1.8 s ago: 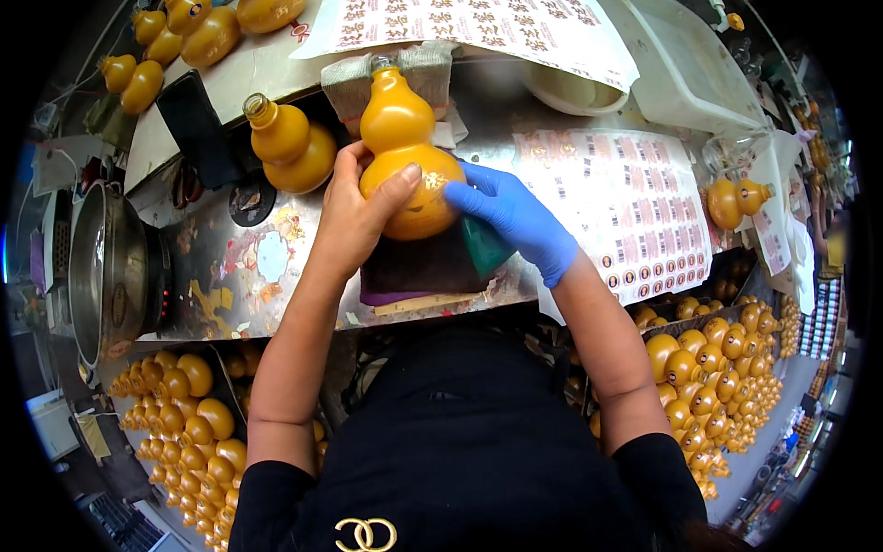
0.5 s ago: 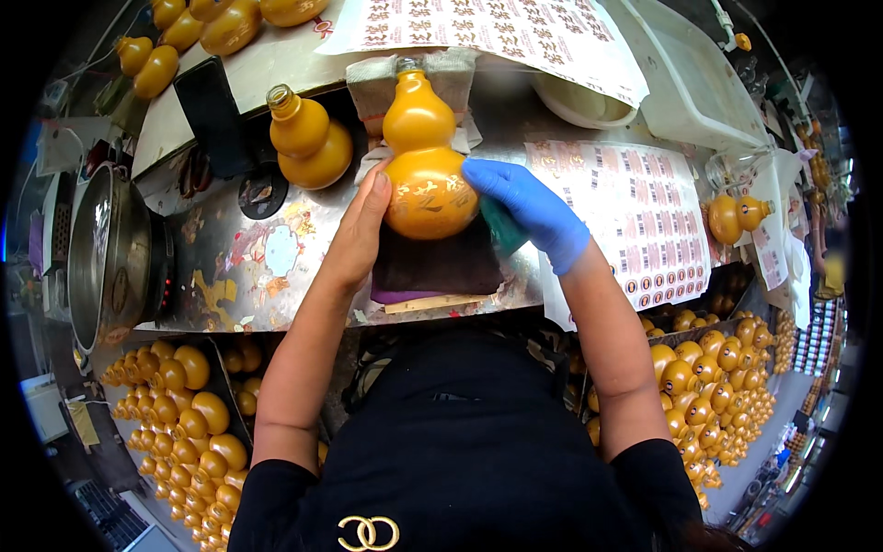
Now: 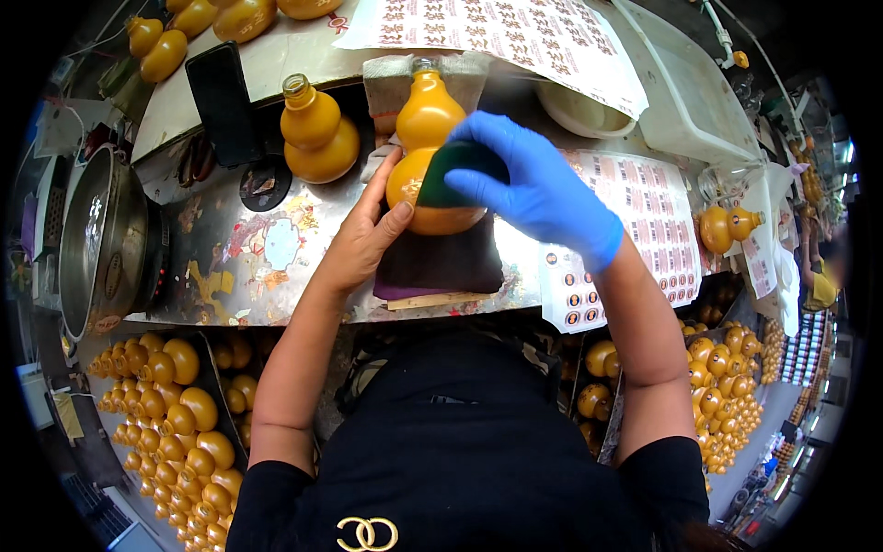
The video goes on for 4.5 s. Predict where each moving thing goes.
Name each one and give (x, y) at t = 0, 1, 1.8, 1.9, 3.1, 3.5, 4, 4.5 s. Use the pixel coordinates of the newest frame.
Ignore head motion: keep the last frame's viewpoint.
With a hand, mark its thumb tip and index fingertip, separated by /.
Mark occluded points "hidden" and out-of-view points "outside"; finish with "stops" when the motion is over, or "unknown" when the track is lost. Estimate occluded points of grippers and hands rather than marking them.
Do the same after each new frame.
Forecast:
yellow gourd-shaped bottle: (433, 160) (431, 163) (442, 156) (440, 160) (436, 156) (435, 156) (434, 160) (412, 152)
green plastic squeegee: (458, 175) (491, 184) (410, 267) (403, 266) (472, 171) (466, 161) (501, 206) (514, 287)
left hand: (414, 201)/(398, 152) (401, 180)/(400, 153) (390, 163)/(413, 147) (388, 164)/(413, 148) (379, 163)/(407, 148) (403, 159)/(410, 144) (393, 169)/(404, 148) (358, 163)/(388, 152)
right hand: (459, 183)/(455, 143) (488, 185)/(506, 163) (445, 280)/(414, 263) (444, 266)/(420, 244) (470, 188)/(468, 161) (477, 160)/(489, 137) (492, 216)/(514, 200) (513, 304)/(516, 289)

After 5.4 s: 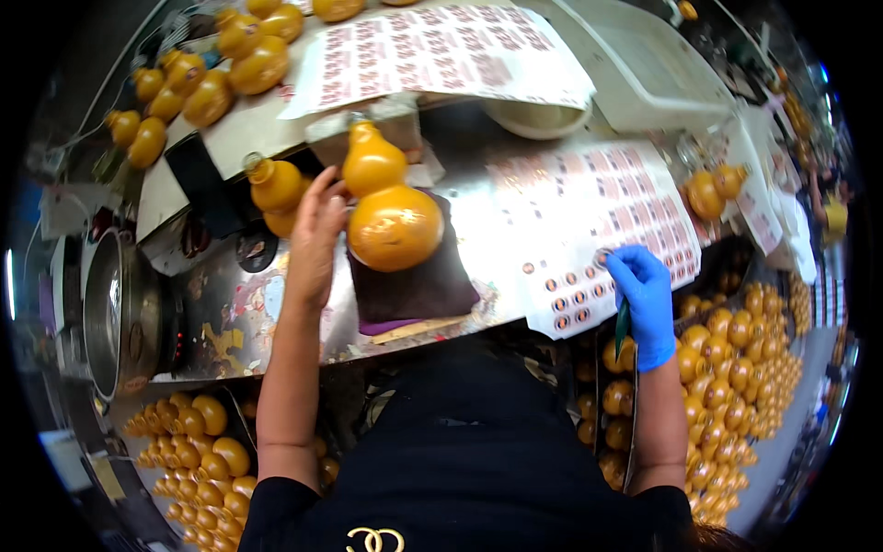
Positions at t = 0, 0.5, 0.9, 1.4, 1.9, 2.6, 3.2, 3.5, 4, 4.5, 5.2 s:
green plastic squeegee: (622, 324) (472, 161) (447, 163) (464, 221) (459, 223) (457, 223) (457, 228) (456, 227) (456, 227) (457, 228) (441, 166)
small round logo decal: (603, 257) (377, 173) (382, 180) (381, 177) stops
left hand: (334, 196)/(336, 171) (361, 181)/(368, 167) (361, 175)/(366, 169) (365, 179)/(363, 168) (364, 175)/(365, 167) (361, 171)/(370, 167) (360, 166)/(369, 164) (358, 173)/(371, 166) (356, 153)/(375, 161) (350, 159)/(373, 158) (378, 180)/(378, 158)
right hand: (604, 264)/(603, 264) (380, 174)/(394, 157) (366, 137)/(382, 130) (382, 169)/(400, 172) (379, 167)/(395, 177) (378, 165)/(396, 181) (377, 171)/(401, 180) (380, 168)/(394, 179) (381, 155)/(398, 178) (380, 163)/(398, 176) (446, 122)/(431, 145)

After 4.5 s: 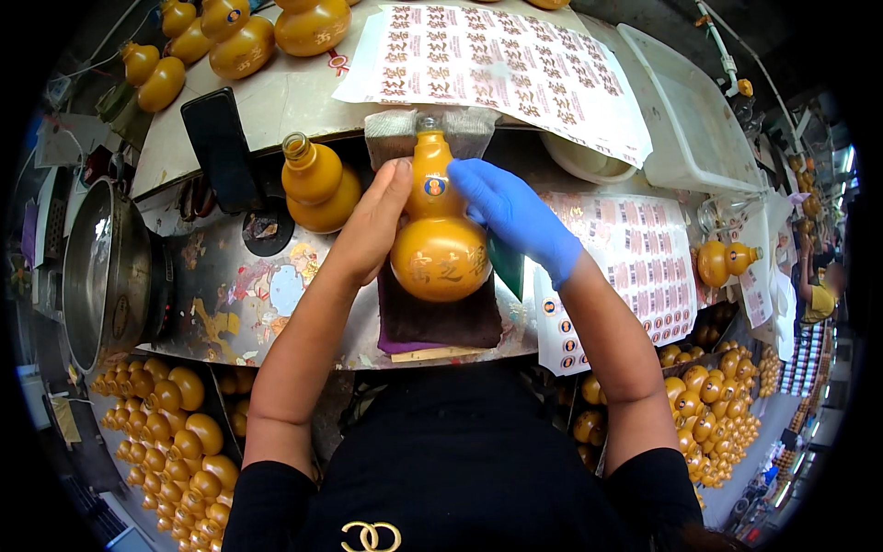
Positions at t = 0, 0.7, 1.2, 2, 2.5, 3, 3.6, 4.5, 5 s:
green plastic squeegee: (506, 264) (506, 196) (448, 154) (464, 162) (450, 145) (470, 141) (468, 161) (449, 176) (442, 154)
left hand: (412, 163)/(429, 162) (442, 198)/(434, 165) (443, 189)/(434, 168) (408, 165)/(441, 160) (421, 151)/(441, 162) (412, 152)/(433, 156) (414, 177)/(434, 157) (412, 168)/(442, 158) (401, 171)/(444, 158)
right hand: (446, 177)/(450, 189) (525, 153)/(499, 169) (448, 150)/(444, 132) (454, 153)/(460, 136) (448, 147)/(442, 126) (464, 144)/(476, 118) (466, 178)/(466, 150) (450, 193)/(443, 168) (438, 147)/(430, 133)

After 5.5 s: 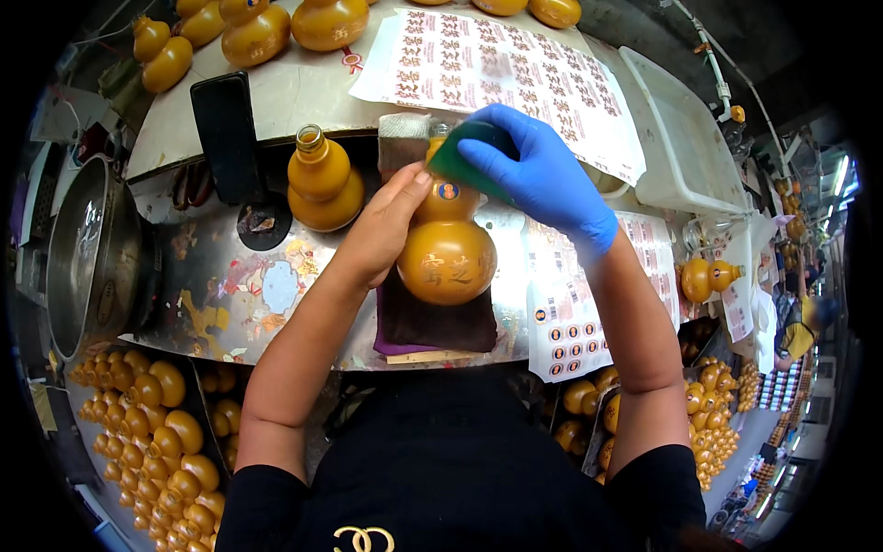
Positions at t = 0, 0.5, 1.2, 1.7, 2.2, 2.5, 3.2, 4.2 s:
yellow gourd-shaped bottle: (447, 230) (444, 229) hidden outside outside stops
green plastic squeegee: (469, 160) (450, 179) (553, 269) (551, 275) (558, 258) (557, 263) (550, 271) (556, 288)
small round logo decal: (447, 190) (380, 126) hidden outside outside outside hidden hidden
yellow gourd-shaped bottle: (163, 58) (163, 58) (163, 58) (163, 58) (163, 58) (145, 52) hidden hidden
left hand: (425, 171)/(448, 167) (408, 146)/(452, 163) unknown
right hand: (465, 149)/(464, 133) (465, 194)/(454, 174) (556, 278)/(562, 257) (553, 284)/(558, 265) (559, 265)/(562, 247) (559, 267)/(562, 249) (560, 275)/(560, 257) (569, 289)/(567, 272)

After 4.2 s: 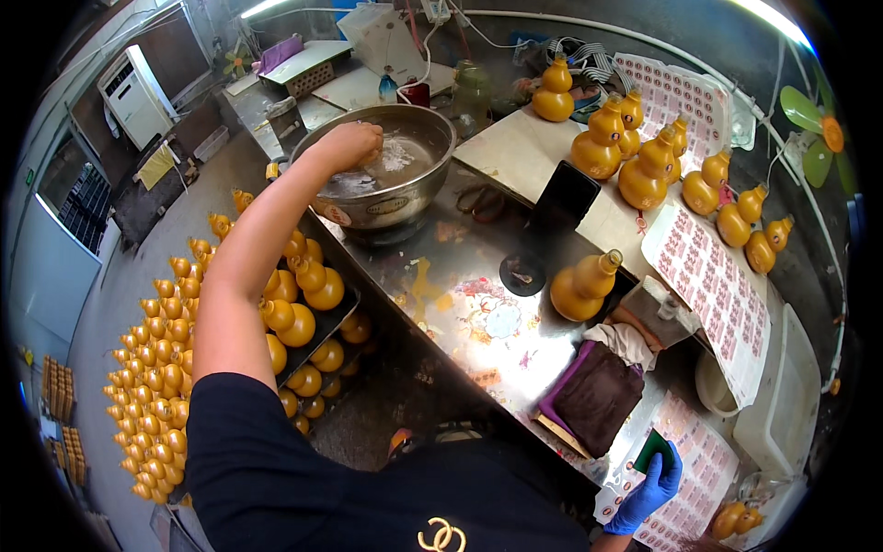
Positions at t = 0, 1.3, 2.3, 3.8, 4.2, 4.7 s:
green plastic squeegee: (653, 453) (606, 461) (600, 508) (690, 533) (688, 531) (687, 492)
yellow gourd-shaped bottle: hidden (628, 348) (652, 375) (637, 363) (633, 361) (623, 359)
left hand: (377, 153)/(375, 147) (623, 262)/(637, 258) (604, 386)/(639, 340) (592, 386)/(614, 329) (593, 390)/(609, 329) (599, 399)/(624, 338)
right hand: (659, 458)/(666, 445) (613, 407)/(653, 360) (639, 480)/(653, 470) (707, 510)/(707, 514) (717, 510)/(718, 511) (703, 441)/(701, 439)

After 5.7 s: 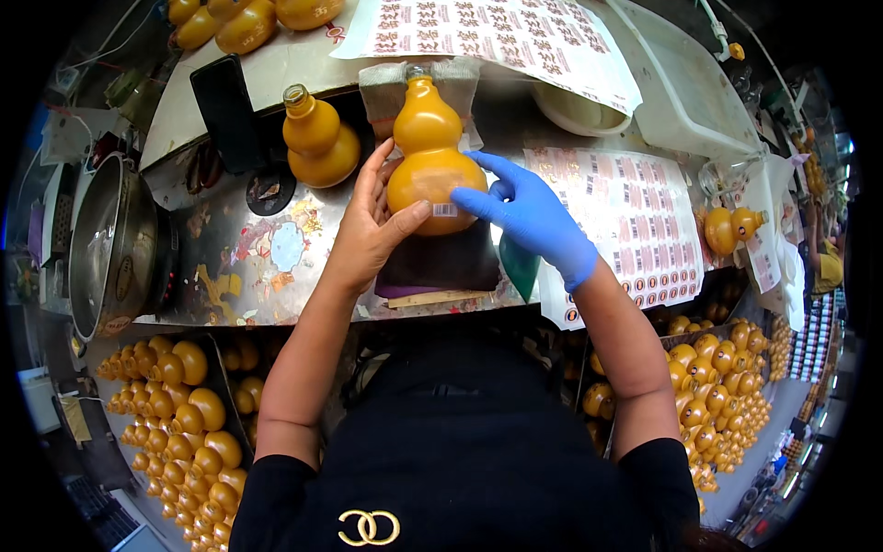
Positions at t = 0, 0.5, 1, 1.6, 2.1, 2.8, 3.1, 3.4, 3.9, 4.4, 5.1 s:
green plastic squeegee: (519, 265) (510, 271) (509, 265) (508, 271) (504, 214) (482, 229) (492, 225) (439, 243) (536, 236) (510, 237) (507, 237)
right hand: (459, 195)/(471, 167) (456, 206)/(468, 164) (458, 191)/(462, 164) (458, 204)/(462, 164) (506, 210)/(502, 188) (472, 231)/(490, 210) (485, 226)/(501, 209) (451, 261)/(441, 232) (519, 181)/(506, 186) (451, 177)/(454, 174) (471, 160)/(457, 172)

